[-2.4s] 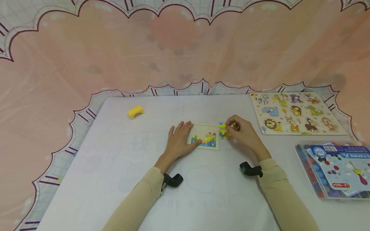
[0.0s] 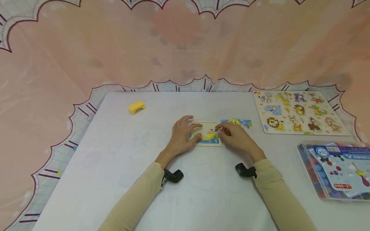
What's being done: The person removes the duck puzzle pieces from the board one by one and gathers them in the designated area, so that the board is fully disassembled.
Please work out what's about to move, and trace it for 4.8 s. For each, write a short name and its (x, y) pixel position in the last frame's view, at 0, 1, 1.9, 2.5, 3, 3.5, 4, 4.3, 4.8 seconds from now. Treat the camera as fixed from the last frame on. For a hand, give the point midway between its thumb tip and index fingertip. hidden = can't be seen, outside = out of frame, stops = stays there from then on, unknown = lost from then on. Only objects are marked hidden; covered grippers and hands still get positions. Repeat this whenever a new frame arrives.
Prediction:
pink, white and yellow edge puzzle piece: (214, 132) (215, 132) (215, 132) (219, 130) (231, 127) (242, 128) (247, 133) stops
right hand: (213, 131) (211, 133) (211, 133) (217, 129) (228, 126) (236, 127) (243, 129) stops

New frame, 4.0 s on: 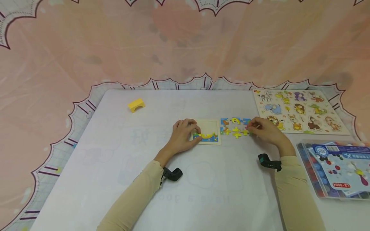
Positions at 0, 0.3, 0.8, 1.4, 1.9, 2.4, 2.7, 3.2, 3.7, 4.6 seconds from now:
right hand: (243, 128) (244, 129) (243, 129) (226, 128) (204, 136) (194, 135) (193, 136) (194, 137) (194, 134) (195, 129)

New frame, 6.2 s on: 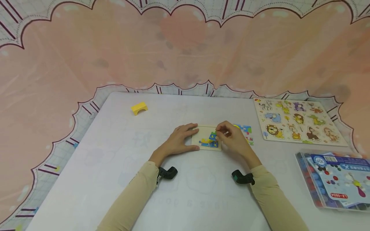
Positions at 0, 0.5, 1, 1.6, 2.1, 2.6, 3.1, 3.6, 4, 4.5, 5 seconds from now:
blue and green corner puzzle piece: (213, 137) (220, 139) (225, 145) stops
yellow and blue edge puzzle piece: (205, 143) (205, 143) (205, 143) (205, 143) (205, 143) (205, 143) (205, 143) (205, 143) (205, 142) (208, 142) (213, 141)
right hand: (212, 132) (219, 134) (222, 140) (222, 142) (219, 141) (205, 142) (205, 142) (205, 142) (204, 141) (209, 141) (214, 141)

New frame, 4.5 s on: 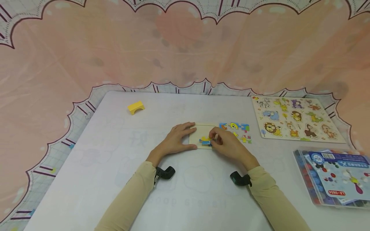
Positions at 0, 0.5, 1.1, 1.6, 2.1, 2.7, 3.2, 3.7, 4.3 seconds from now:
yellow and blue edge puzzle piece: (205, 141) (210, 140) (217, 141) (224, 142) (231, 144) (235, 146) stops
right hand: (206, 141) (211, 140) (219, 140) (225, 141) (231, 143) (236, 146) (236, 147) (233, 144) (221, 142)

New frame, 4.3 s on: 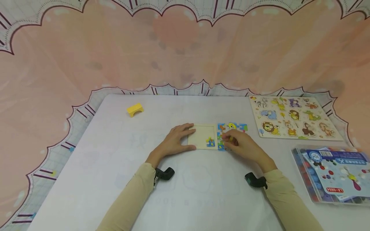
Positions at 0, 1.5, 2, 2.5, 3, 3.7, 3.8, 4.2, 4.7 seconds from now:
blue corner puzzle piece with yellow tip: (210, 142) (211, 142) (211, 142) (219, 141) (225, 139) (238, 143) (240, 143) (243, 145) (246, 146)
right hand: (219, 142) (208, 139) (209, 138) (215, 136) (221, 135) (233, 138) (235, 138) (239, 140) (242, 142)

